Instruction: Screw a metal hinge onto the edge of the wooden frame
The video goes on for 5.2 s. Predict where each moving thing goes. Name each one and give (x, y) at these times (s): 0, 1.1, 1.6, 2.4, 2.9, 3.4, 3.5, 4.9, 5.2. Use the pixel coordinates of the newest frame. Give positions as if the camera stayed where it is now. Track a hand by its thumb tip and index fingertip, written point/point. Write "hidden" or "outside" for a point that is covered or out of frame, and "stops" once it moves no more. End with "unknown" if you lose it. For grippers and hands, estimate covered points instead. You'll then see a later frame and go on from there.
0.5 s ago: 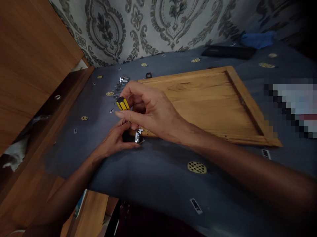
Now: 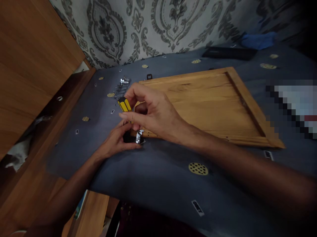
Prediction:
yellow and black screwdriver: (127, 109) (123, 112) (137, 90) (141, 101) (135, 108) (133, 112) (133, 112) (135, 108) (135, 108)
left hand: (142, 146)/(141, 126) (141, 146)/(137, 129) (143, 145)/(138, 132) stops
right hand: (119, 114)/(130, 106) (120, 118)/(120, 116) (119, 91)/(140, 91) (125, 103)/(144, 102) (124, 113)/(134, 109) (125, 117)/(133, 117) (125, 117)/(133, 117) (125, 111)/(141, 114) (126, 111)/(142, 114)

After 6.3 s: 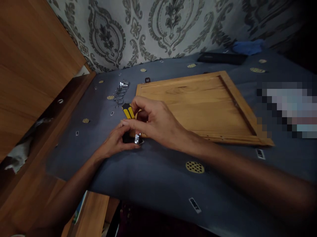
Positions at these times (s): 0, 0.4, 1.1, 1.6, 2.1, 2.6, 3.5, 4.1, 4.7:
yellow and black screwdriver: (130, 116) (131, 115) (140, 99) (136, 108) (135, 112) (133, 115) (139, 104) (136, 111) (135, 113)
right hand: (122, 120)/(137, 119) (124, 120)/(137, 120) (120, 105)/(143, 107) (122, 114)/(140, 114) (123, 117)/(140, 116) (125, 120)/(140, 117) (126, 105)/(143, 106) (125, 115)/(141, 113) (127, 118)/(139, 116)

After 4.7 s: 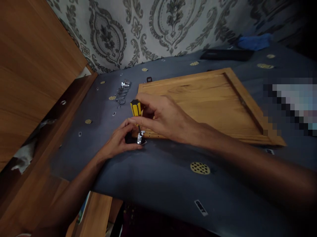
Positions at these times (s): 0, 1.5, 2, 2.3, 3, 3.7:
right hand: (129, 118)/(141, 116) (128, 114)/(145, 115) (132, 118)/(134, 119) (124, 117)/(147, 118) (126, 111)/(151, 113) (128, 118)/(130, 116)

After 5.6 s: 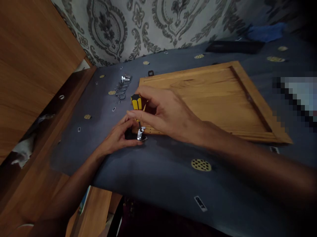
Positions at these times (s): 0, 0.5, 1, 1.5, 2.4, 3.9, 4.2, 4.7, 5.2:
yellow and black screwdriver: (138, 108) (136, 112) (143, 98) (140, 105) (138, 110) (133, 109) (136, 95) (135, 104) (135, 105)
right hand: (127, 112)/(135, 111) (121, 114)/(145, 115) (122, 99)/(147, 106) (124, 108)/(146, 112) (127, 116)/(150, 118) (116, 114)/(142, 117) (111, 101)/(147, 108) (120, 104)/(143, 110) (120, 107)/(142, 111)

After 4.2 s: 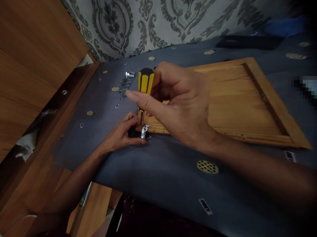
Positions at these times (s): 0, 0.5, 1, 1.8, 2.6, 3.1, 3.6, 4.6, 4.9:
yellow and black screwdriver: (145, 90) (142, 100) (141, 102) (139, 108) (145, 98) (145, 103) (139, 110) (238, 175) (237, 172)
right hand: (117, 96)/(155, 105) (125, 100)/(149, 107) (125, 104)/(149, 109) (129, 115)/(152, 116) (127, 98)/(152, 103) (131, 104)/(153, 108) (123, 114)/(147, 114) (243, 160)/(235, 167) (242, 160)/(233, 167)

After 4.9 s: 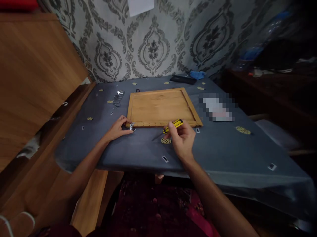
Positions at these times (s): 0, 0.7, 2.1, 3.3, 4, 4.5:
yellow and black screwdriver: (169, 128) (164, 128) (139, 110) (126, 106) (137, 96) (134, 104)
right hand: (167, 121)/(170, 129) (165, 120)/(164, 126) (138, 106)/(140, 110) (123, 108)/(128, 111) (130, 96)/(138, 102) (129, 104)/(137, 109)

